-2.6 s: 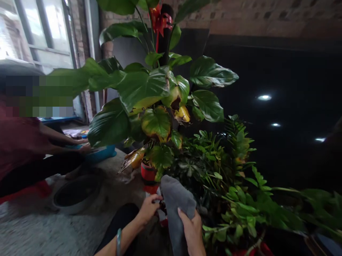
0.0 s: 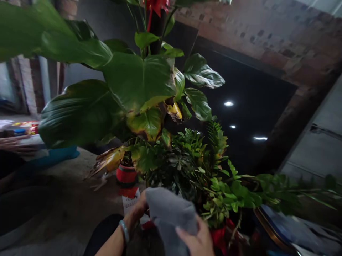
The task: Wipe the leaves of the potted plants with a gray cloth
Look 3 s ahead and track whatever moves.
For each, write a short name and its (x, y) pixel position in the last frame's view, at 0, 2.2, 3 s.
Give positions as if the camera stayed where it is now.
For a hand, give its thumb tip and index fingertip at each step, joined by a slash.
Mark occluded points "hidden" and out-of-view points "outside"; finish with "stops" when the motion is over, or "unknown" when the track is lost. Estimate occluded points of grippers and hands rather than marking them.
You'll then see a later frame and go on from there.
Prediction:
gray cloth: (171, 217) hidden (285, 222)

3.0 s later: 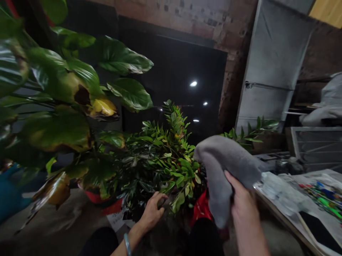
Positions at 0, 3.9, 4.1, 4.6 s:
gray cloth: (223, 171) (130, 218) (158, 191) (145, 222)
left hand: (160, 210)/(168, 200) (124, 194)/(126, 200) (128, 192)/(133, 199) (138, 209)/(146, 192)
right hand: (221, 172)/(223, 170) (139, 218)/(144, 215) (164, 188)/(161, 191) (154, 211)/(143, 218)

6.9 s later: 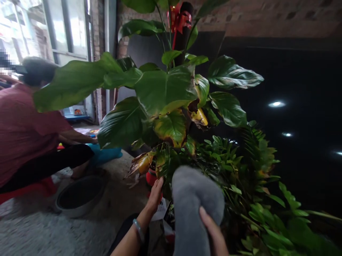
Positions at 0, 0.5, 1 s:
gray cloth: (194, 206) (189, 212) (173, 210)
left hand: (162, 180)/(164, 178) (155, 175)/(166, 176) (150, 174)/(160, 173)
right hand: (196, 206)/(192, 205) (195, 207)/(191, 207) (180, 204)/(179, 206)

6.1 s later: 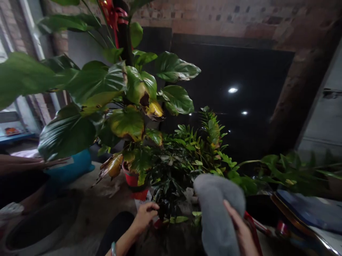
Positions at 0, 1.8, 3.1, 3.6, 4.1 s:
gray cloth: (218, 208) (180, 190) hidden hidden (149, 196)
left hand: (158, 213)/(159, 211) (159, 197)/(162, 190) (136, 185)/(138, 178) (135, 187)/(137, 178) (149, 182)/(149, 182)
right hand: (224, 204)/(218, 203) (188, 187)/(186, 185) unknown

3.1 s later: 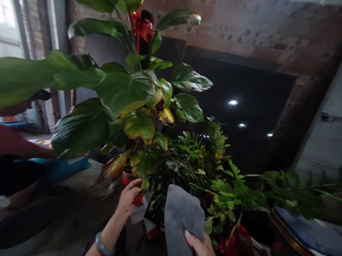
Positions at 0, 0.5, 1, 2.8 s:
gray cloth: hidden hidden (155, 200) (169, 213)
left hand: (140, 188)/(141, 180) (136, 190)/(138, 180) (152, 186)/(152, 186) (152, 183)/(148, 188)

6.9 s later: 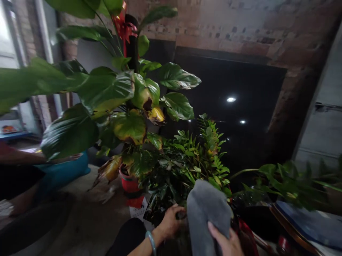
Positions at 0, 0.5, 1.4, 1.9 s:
gray cloth: (253, 183) (246, 168) (206, 198) (223, 177)
left hand: (181, 222)/(187, 215) (178, 223)/(185, 212) (178, 220)/(183, 212) (175, 223)/(181, 208)

